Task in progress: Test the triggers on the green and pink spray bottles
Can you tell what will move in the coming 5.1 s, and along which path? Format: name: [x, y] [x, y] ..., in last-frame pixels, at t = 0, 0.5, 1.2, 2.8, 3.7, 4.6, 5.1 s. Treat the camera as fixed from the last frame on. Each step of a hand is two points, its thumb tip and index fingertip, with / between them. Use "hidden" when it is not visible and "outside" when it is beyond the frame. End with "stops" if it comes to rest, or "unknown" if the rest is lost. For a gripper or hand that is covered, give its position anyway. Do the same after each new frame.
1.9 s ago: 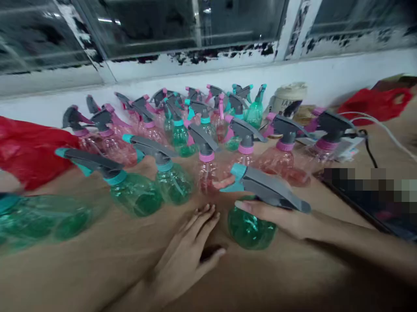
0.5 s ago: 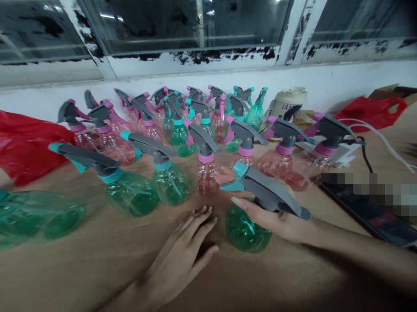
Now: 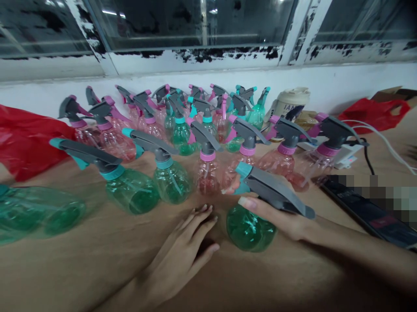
green spray bottle with grey and teal trigger head: [254, 215] [254, 215] [252, 214] hidden [258, 216] [232, 254] outside
left hand: [216, 246]/[218, 218] [215, 246]/[217, 223] [213, 243]/[218, 223] [213, 245]/[217, 223] [212, 243]/[217, 222] [237, 283]/[221, 229] outside/[46, 282]

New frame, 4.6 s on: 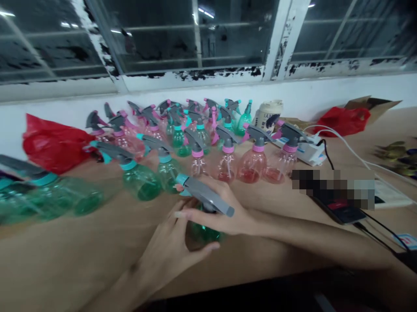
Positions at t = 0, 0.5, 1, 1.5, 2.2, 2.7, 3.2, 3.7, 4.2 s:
green spray bottle with grey and teal trigger head: [207, 215] [85, 255] [91, 209] [103, 195] [101, 186] stops
green spray bottle with grey and teal trigger head: [137, 177] [137, 177] [137, 177] [137, 177] [136, 184] [150, 217] [201, 216] [236, 210] [225, 193]
left hand: [213, 239]/[202, 202] [100, 261]/[91, 230] [100, 224]/[80, 203] [104, 206]/[88, 185] [75, 220]/[58, 198] [138, 240]/[136, 210] [196, 233]/[194, 206] [236, 233]/[227, 200] [213, 232]/[213, 205]
right hand: [178, 218]/[179, 195] [19, 290]/[37, 238] [66, 208]/[84, 190] [135, 194]/[148, 184] [128, 193]/[144, 171] [153, 235]/[166, 207] [201, 241]/[206, 197] [222, 194]/[221, 189] [215, 181]/[209, 176]

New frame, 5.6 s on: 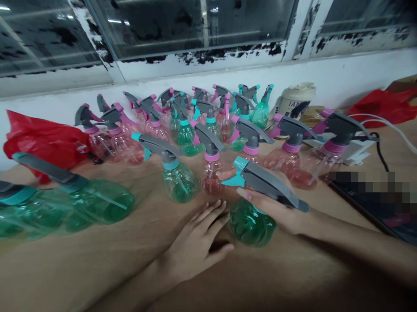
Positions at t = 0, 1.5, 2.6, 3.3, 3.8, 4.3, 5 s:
right hand: [239, 193]/[232, 187] [242, 194]/[239, 192] [251, 196]/[242, 190] [240, 199]/[233, 184] [242, 192]/[242, 196] [243, 197]/[231, 184] [241, 196]/[238, 192]

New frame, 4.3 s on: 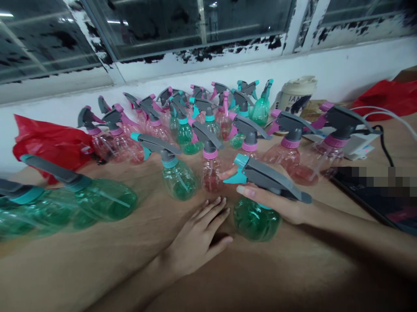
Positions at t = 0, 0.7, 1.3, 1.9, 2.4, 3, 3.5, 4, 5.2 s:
green spray bottle with grey and teal trigger head: [259, 206] [258, 206] [259, 207] [260, 207] [260, 207] [260, 208] [261, 208] [259, 208] [132, 231]
left hand: [231, 240]/[230, 211] [231, 241]/[230, 211] [231, 239]/[230, 210] [231, 239]/[230, 212] [230, 238]/[230, 211] [231, 237]/[230, 210] [230, 237]/[230, 211] [230, 239]/[230, 208] [137, 254]/[123, 215]
right hand: [239, 193]/[228, 181] [237, 192]/[235, 188] [239, 191]/[241, 191] [239, 192]/[240, 191] [239, 194]/[232, 187] [241, 192]/[237, 191] [240, 191]/[236, 190] [238, 193]/[229, 184] [118, 261]/[140, 222]

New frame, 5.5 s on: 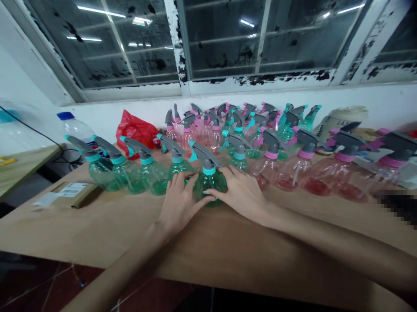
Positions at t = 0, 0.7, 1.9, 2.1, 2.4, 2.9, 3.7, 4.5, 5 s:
green spray bottle with grey and teal trigger head: [210, 181] [208, 172] [207, 165] stops
green spray bottle with grey and teal trigger head: [238, 163] [238, 163] [261, 199] [280, 205] [306, 206] [318, 194] [322, 190] stops
left hand: [213, 195]/[201, 175] [212, 182]/[199, 166] [274, 227]/[254, 186] [295, 238]/[276, 187] [320, 237]/[300, 186] [303, 239]/[286, 191] [294, 231]/[284, 198] stops
right hand: [207, 190]/[218, 176] [254, 168]/[257, 162] [267, 212]/[272, 184] [296, 223]/[293, 194] [329, 215]/[309, 176] [310, 171]/[306, 168] [315, 170]/[309, 170] [314, 176]/[305, 166] [314, 173]/[316, 176]

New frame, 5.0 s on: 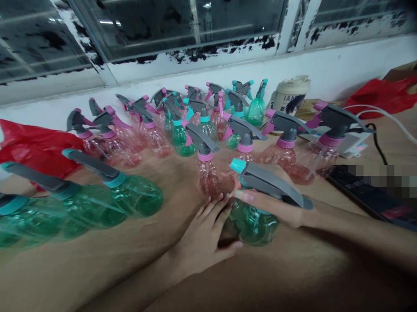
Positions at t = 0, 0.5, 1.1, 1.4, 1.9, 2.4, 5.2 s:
right hand: [236, 198]/[241, 199] [238, 200]/[227, 187] [239, 200]/[231, 189] [238, 198]/[230, 187] [238, 195]/[235, 193] unknown

